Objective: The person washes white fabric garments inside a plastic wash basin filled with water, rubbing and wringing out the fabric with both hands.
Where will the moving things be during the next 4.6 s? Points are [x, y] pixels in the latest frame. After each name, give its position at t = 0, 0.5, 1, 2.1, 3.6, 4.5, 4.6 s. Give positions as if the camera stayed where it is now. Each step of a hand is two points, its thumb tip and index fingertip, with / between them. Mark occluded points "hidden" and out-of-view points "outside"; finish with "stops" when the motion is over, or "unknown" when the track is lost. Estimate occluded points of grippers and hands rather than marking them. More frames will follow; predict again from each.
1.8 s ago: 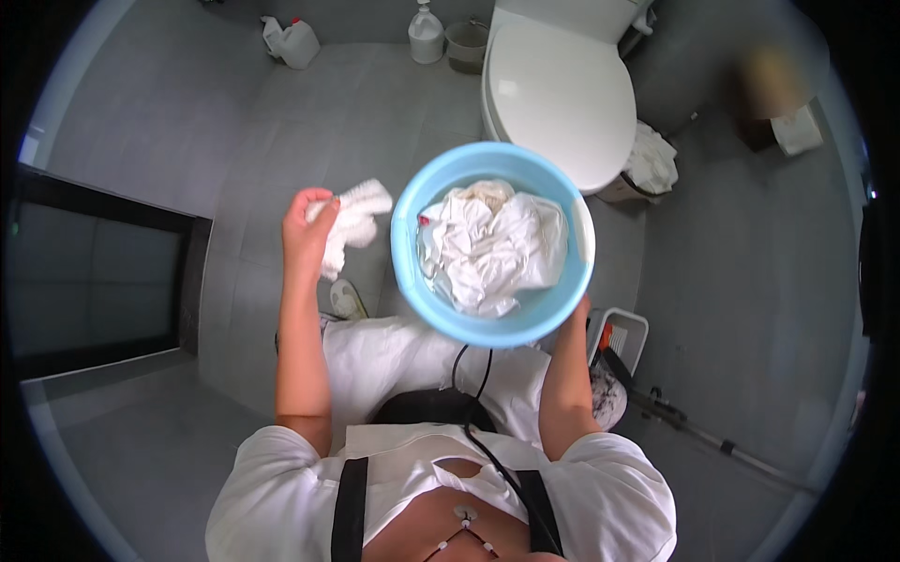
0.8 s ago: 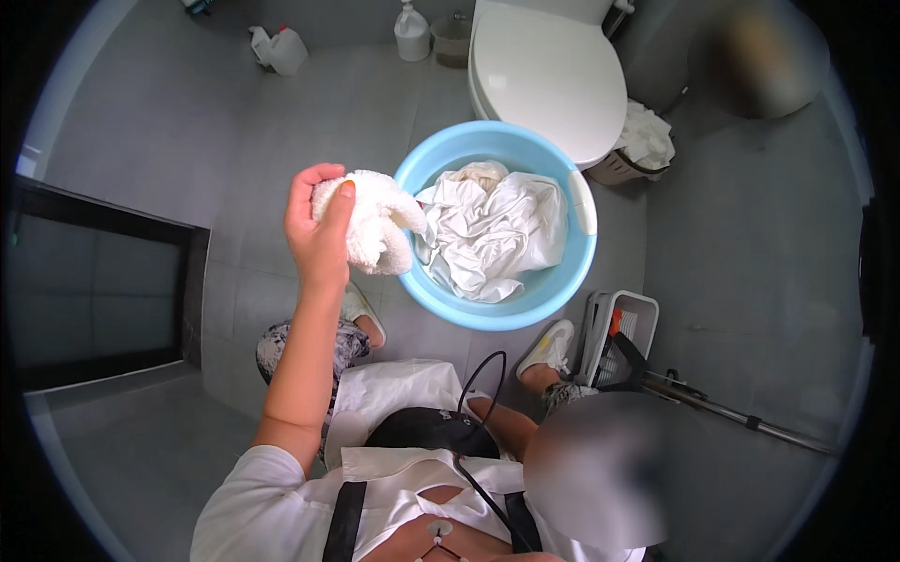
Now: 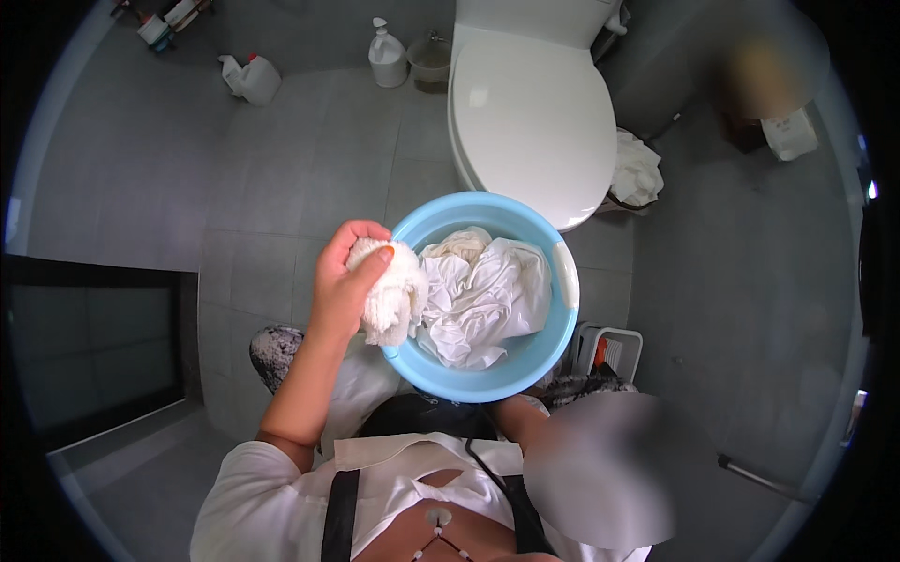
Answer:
cream fluffy towel: [392, 289] [360, 324] [374, 378] [605, 281] [542, 252] stops
left hand: [389, 253]/[385, 236] [316, 297]/[313, 286] [297, 343]/[299, 324] [425, 289]/[425, 274] [450, 320]/[463, 273] [440, 315]/[441, 288] [438, 315]/[440, 290]
right hand: [458, 365]/[460, 368] [561, 323]/[556, 325] [550, 332]/[556, 315] [632, 243]/[649, 214] [504, 335]/[498, 298] [520, 307]/[524, 295] [524, 304]/[529, 290]

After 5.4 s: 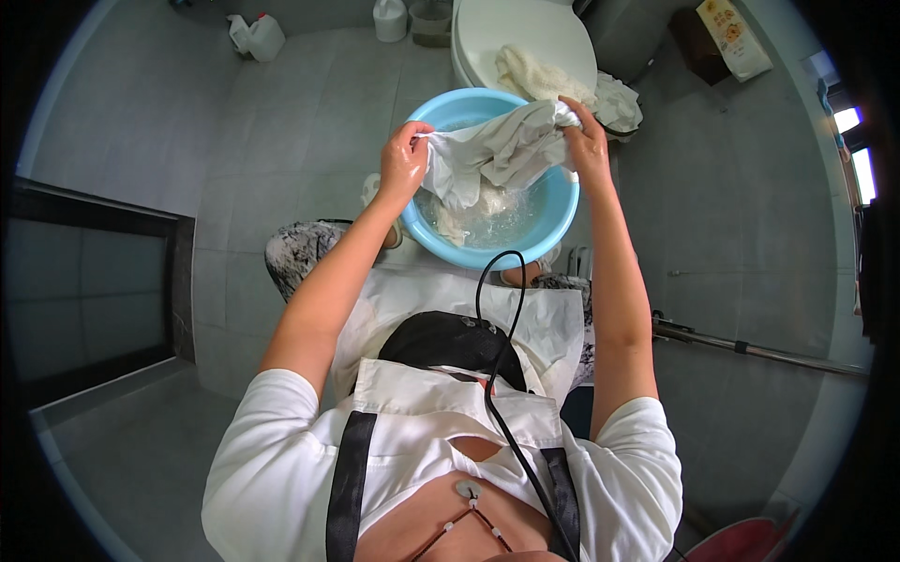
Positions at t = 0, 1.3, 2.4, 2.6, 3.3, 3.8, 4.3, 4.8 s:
white garment: [495, 150] [476, 164] [496, 98] [499, 139] [489, 155] [478, 158] [474, 148] [468, 157]
left hand: [427, 144]/[431, 132] [455, 203]/[445, 164] [442, 199]/[451, 194] [451, 205]/[458, 198] [466, 187]/[474, 148] [454, 165]/[456, 151] [435, 117]/[461, 125] [454, 140]/[473, 148]
right hand: [568, 128]/[560, 103] [492, 169]/[498, 162] [534, 79]/[529, 69] [533, 123]/[530, 114] [494, 197]/[502, 152] [504, 185]/[511, 170] [492, 161]/[500, 136] [460, 150]/[468, 143]

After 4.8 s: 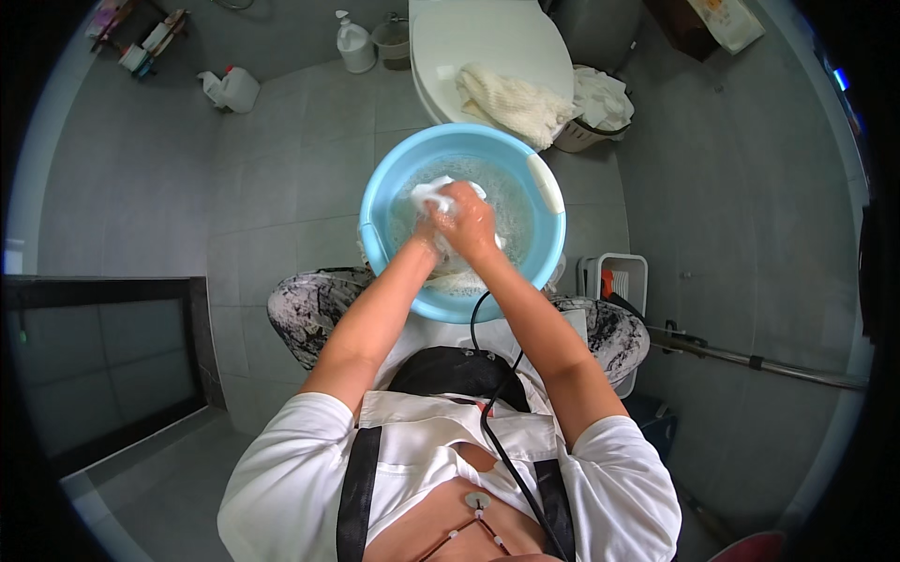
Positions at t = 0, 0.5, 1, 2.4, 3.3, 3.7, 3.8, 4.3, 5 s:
white garment: [447, 208] [463, 212] [464, 211] [449, 206] [471, 189] [468, 186] [470, 192] [447, 210] [491, 218]
left hand: [434, 187]/[457, 190] [432, 201]/[416, 176] [454, 227]/[443, 208] [412, 139]/[460, 153] [403, 151]/[413, 141] [395, 160]/[404, 156] [387, 163]/[398, 160] [406, 164]/[423, 167] [435, 190]/[426, 186]
right hand: [436, 204]/[445, 194] [508, 193]/[510, 177] [478, 226]/[479, 207] [460, 209]/[460, 177] [555, 137]/[547, 128] [541, 139]/[535, 135] [559, 142]/[549, 150] [458, 217]/[461, 191] [546, 190]/[513, 188]

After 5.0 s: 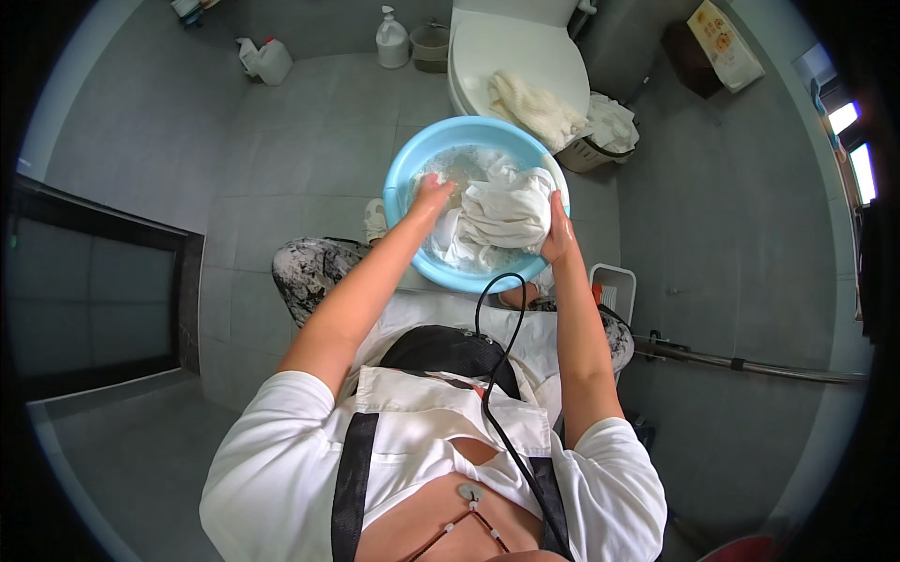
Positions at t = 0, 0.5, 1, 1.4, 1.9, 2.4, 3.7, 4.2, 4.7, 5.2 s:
white garment: [502, 211] [503, 209] [498, 196] [498, 186] [474, 196] [475, 221] [484, 194] [472, 218] [469, 196] [475, 208]
left hand: [453, 178]/[444, 176] [473, 195]/[468, 200] [420, 143]/[421, 144] [424, 132]/[425, 129] [447, 201]/[450, 181] [447, 213]/[451, 203] [441, 150]/[442, 141] [454, 202]/[447, 190] [456, 150]/[474, 158] [463, 167]/[478, 178]
right hand: [556, 189]/[526, 186] [560, 181]/[528, 176] [577, 179]/[562, 193] [577, 172]/[572, 166] [481, 214]/[504, 174] [496, 220]/[499, 204] [521, 188]/[516, 181] [486, 221]/[492, 204] [467, 215]/[460, 179] [467, 190]/[475, 178]

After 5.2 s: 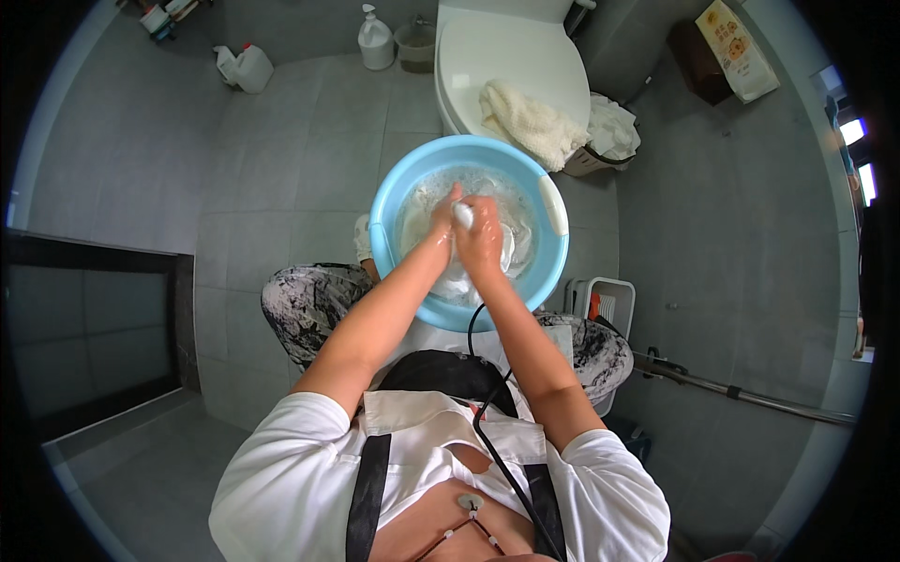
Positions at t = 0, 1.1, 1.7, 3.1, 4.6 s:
white garment: [470, 232] [469, 233] [480, 225] [456, 230] [482, 212]
left hand: [457, 186]/[473, 197] [451, 221]/[457, 198] [447, 192]/[458, 185] [430, 195]/[435, 192] [423, 182]/[422, 181]
right hand: [461, 216]/[469, 204] [477, 237]/[487, 199] [501, 215]/[499, 192] [473, 236]/[477, 211] [555, 205]/[557, 186]

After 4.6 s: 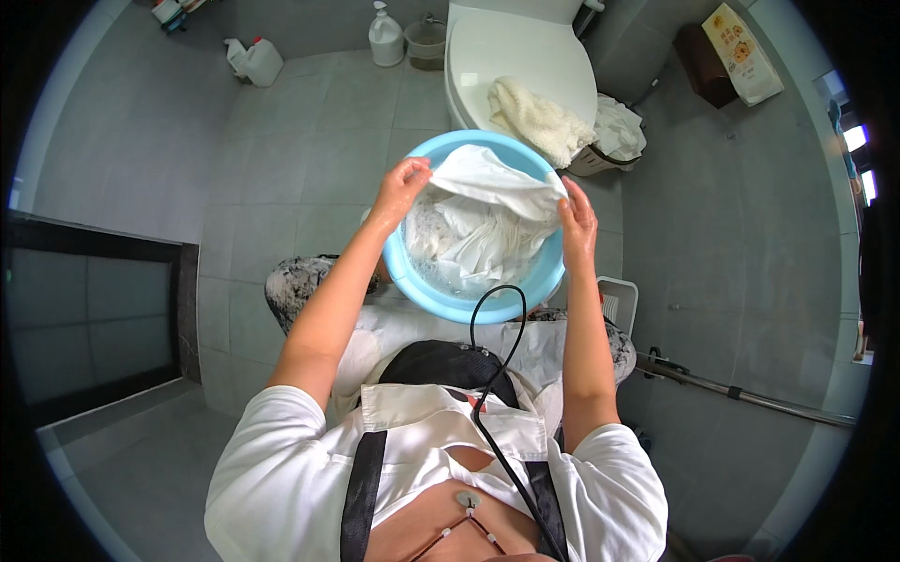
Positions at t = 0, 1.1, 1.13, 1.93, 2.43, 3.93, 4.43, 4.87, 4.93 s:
white garment: [488, 207] [480, 231] [479, 231] [478, 232] [479, 237] [493, 183] [542, 150] [507, 187] [504, 196]
left hand: [430, 175]/[430, 174] [419, 252]/[423, 250] [422, 248]/[425, 244] [442, 201]/[436, 204] [437, 236]/[434, 213] [457, 130]/[475, 118] [470, 123]/[480, 101] [453, 156]/[457, 140] [450, 160]/[451, 145]
right hand: [561, 201]/[563, 182] [530, 253]/[521, 254] [532, 250]/[524, 250] [527, 240]/[529, 235] [525, 221]/[524, 217] [502, 199]/[509, 179] [581, 142]/[585, 110] [544, 187]/[560, 152] [540, 197]/[554, 161]

